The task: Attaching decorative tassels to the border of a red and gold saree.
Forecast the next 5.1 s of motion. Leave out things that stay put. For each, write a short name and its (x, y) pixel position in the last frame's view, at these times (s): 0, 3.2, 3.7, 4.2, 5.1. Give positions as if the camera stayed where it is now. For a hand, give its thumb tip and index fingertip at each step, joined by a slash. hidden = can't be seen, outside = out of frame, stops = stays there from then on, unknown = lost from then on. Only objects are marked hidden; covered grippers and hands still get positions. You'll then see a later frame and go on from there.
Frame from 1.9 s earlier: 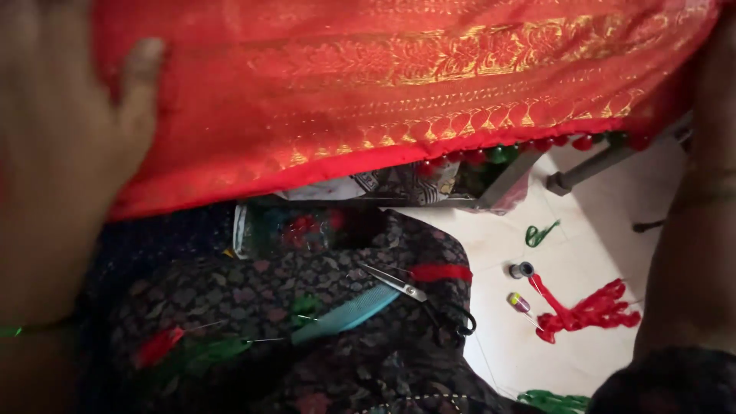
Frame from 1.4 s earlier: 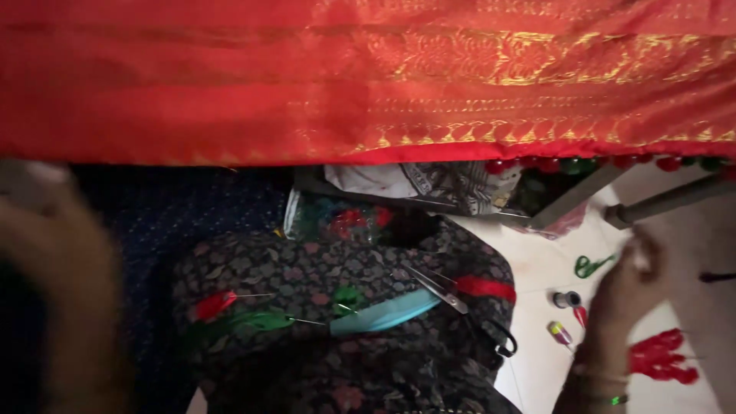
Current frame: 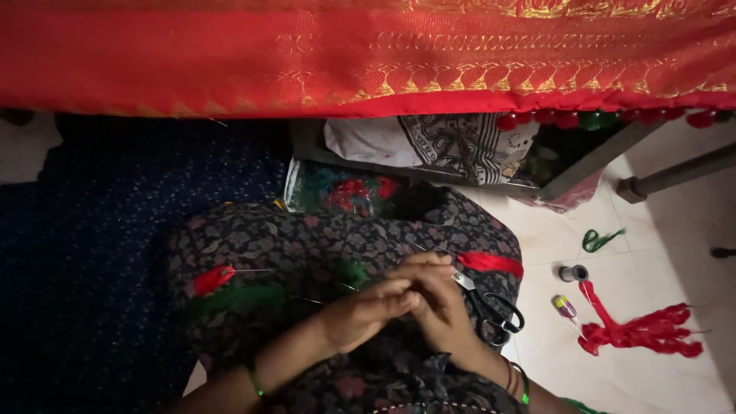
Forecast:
left hand: (409, 296)/(442, 285) outside outside (462, 84)/(516, 51) (332, 223)/(338, 214)

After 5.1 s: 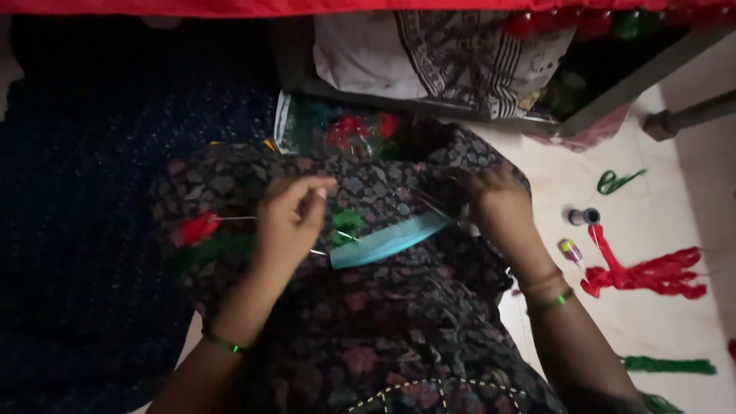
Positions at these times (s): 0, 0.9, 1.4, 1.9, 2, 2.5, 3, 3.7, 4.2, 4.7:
light blue comb: (389, 241) (389, 241) (389, 241) (389, 241) (389, 241) (389, 241) (389, 241) (462, 210) (475, 180) (580, 184)
black-handled scissors: (469, 228) (469, 228) (448, 227) (428, 226) (452, 233) (479, 224) (474, 259) stops
long red thread bundle with needle: hidden (446, 214) (193, 197) (225, 217) stops
green thread bundle with needle: (216, 250) (216, 250) (216, 250) (170, 283) (183, 273) (193, 269) (179, 268) (213, 220) (241, 204) hidden
left hand: (319, 185)/(326, 174) (219, 193)/(206, 162) (100, 248)/(97, 216) (253, 265)/(257, 254) (279, 272)/(286, 263) (279, 264)/(288, 253) (267, 237)/(266, 230) (200, 211)/(204, 200) (219, 184)/(219, 172) (331, 166)/(330, 160)
right hand: (466, 215)/(465, 187) (390, 199)/(394, 179) (285, 147)/(288, 144) (401, 185)/(395, 172) (431, 191)/(426, 180) (468, 216)/(473, 201) (434, 148)/(450, 118) (497, 239)/(477, 222) (507, 214)/(507, 199) (576, 218)/(580, 218)

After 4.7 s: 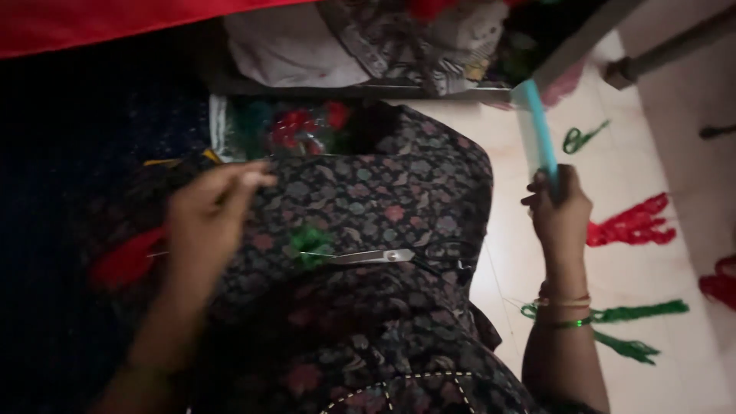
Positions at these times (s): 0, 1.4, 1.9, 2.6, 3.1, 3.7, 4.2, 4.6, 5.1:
red and gold saree: (103, 21) (103, 21) (103, 21) (103, 21) (103, 21) (103, 21) outside outside outside
light blue comb: (538, 138) (524, 169) (427, 212) (437, 201) (408, 240) (372, 255) stops
green thread bundle with needle: hidden (450, 197) (450, 193) (430, 200) (447, 199) (491, 196) (545, 197) (491, 190) (427, 183)
left hand: (250, 165)/(253, 157) (387, 214)/(395, 220) (379, 220)/(384, 222) (364, 221)/(368, 225) (294, 156)/(298, 145) (405, 212)/(397, 212) (413, 53)/(422, 20) (322, 55)/(357, 56) (344, 120)/(344, 87)
right hand: (537, 174)/(543, 173) (508, 216)/(509, 205) (494, 226)/(499, 208) (491, 228)/(495, 211) (469, 225)/(466, 204) (726, 122)/(713, 99) (635, 148)/(626, 150) (430, 143)/(434, 135) (402, 119)/(387, 119)

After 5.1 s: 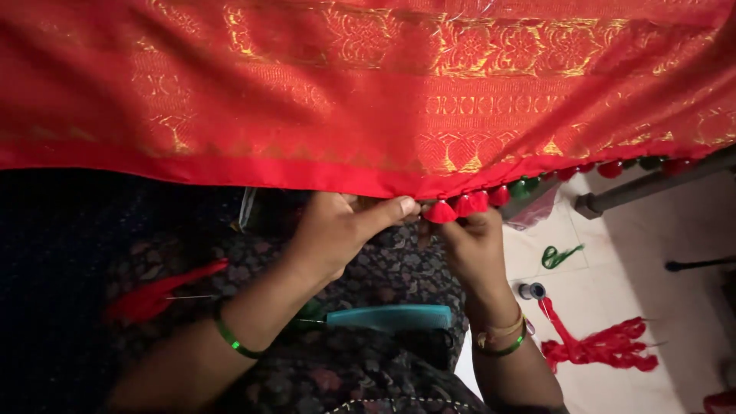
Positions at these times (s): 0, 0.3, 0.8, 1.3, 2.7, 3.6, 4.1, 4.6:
red and gold saree: (368, 92) (355, 99) (378, 98) (356, 94) (346, 93) (389, 99) (408, 108) (390, 105)
green thread bundle with needle: (454, 251) (430, 246) hidden hidden hidden hidden (400, 228) (382, 225)
left hand: (402, 202)/(403, 183) (407, 211)/(410, 196) (418, 208)/(424, 211) (425, 204)/(429, 202) (403, 188)/(411, 185) (390, 200)/(396, 203) (402, 192)/(403, 163) (394, 188)/(393, 161)
right hand: (433, 210)/(422, 209) (436, 214)/(427, 211) (425, 212)/(421, 209) (456, 199)/(472, 179) unknown

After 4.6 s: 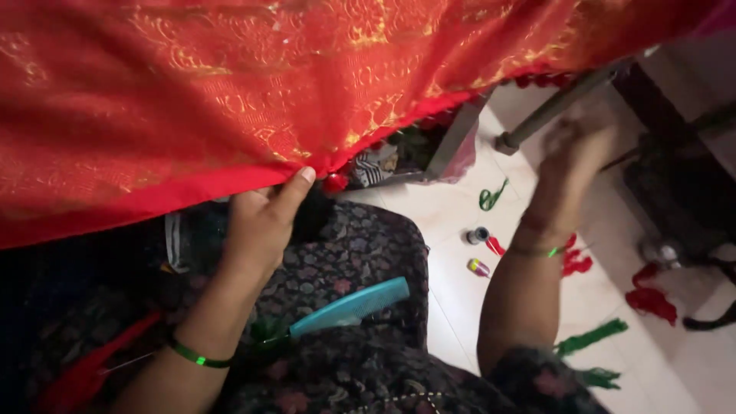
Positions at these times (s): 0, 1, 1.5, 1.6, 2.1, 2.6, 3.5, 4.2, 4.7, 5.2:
red and gold saree: (276, 92) (301, 81) (287, 80) (279, 81) (278, 66) (275, 63) (258, 97) (232, 87) (205, 68) (205, 70)
green thread bundle with needle: (313, 216) hidden hidden hidden (326, 215) (320, 217) hidden (312, 232) hidden hidden
left hand: (313, 176)/(303, 149) (322, 176)/(330, 168) (312, 185)/(306, 180) (307, 177)/(311, 172) (328, 176)/(334, 167) (329, 178)/(330, 164) (331, 179)/(345, 183) (320, 169)/(326, 175) (339, 183)/(340, 183) (322, 173)/(319, 163)
right hand: (597, 119)/(596, 108) (327, 184)/(316, 165) (320, 178)/(310, 180) (329, 181)/(319, 188) (394, 132)/(395, 127) (381, 77)/(373, 82) (378, 231)/(366, 215) (357, 225)/(353, 219) (312, 176)/(282, 166) (319, 154)/(303, 147)

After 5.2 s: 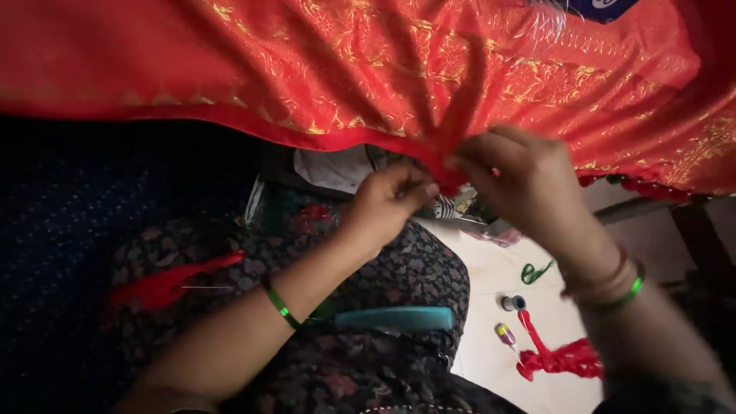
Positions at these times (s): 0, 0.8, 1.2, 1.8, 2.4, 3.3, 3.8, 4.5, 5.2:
red and gold saree: (379, 71) (396, 71) (395, 76) (404, 76) (410, 85) (416, 89) (398, 89) (412, 97) (408, 82)
green thread bundle with needle: hidden hidden (420, 189) (426, 188) (431, 187) (418, 207) (411, 219) (428, 202) (431, 205)
left hand: (428, 188)/(428, 179) (430, 192)/(430, 185) (420, 188)/(421, 184) (430, 197)/(428, 194) (426, 190)/(415, 181) (440, 193)/(437, 186) (425, 197)/(423, 193) (426, 207)/(423, 202) (425, 187)/(442, 167)
right hand: (452, 172)/(443, 162) (442, 171)/(436, 163) (457, 191)/(454, 182) (446, 175)/(441, 166) (443, 182)/(439, 186) (451, 189)/(460, 187) (448, 194)/(448, 172) (461, 175)/(464, 172) (455, 200)/(455, 196)

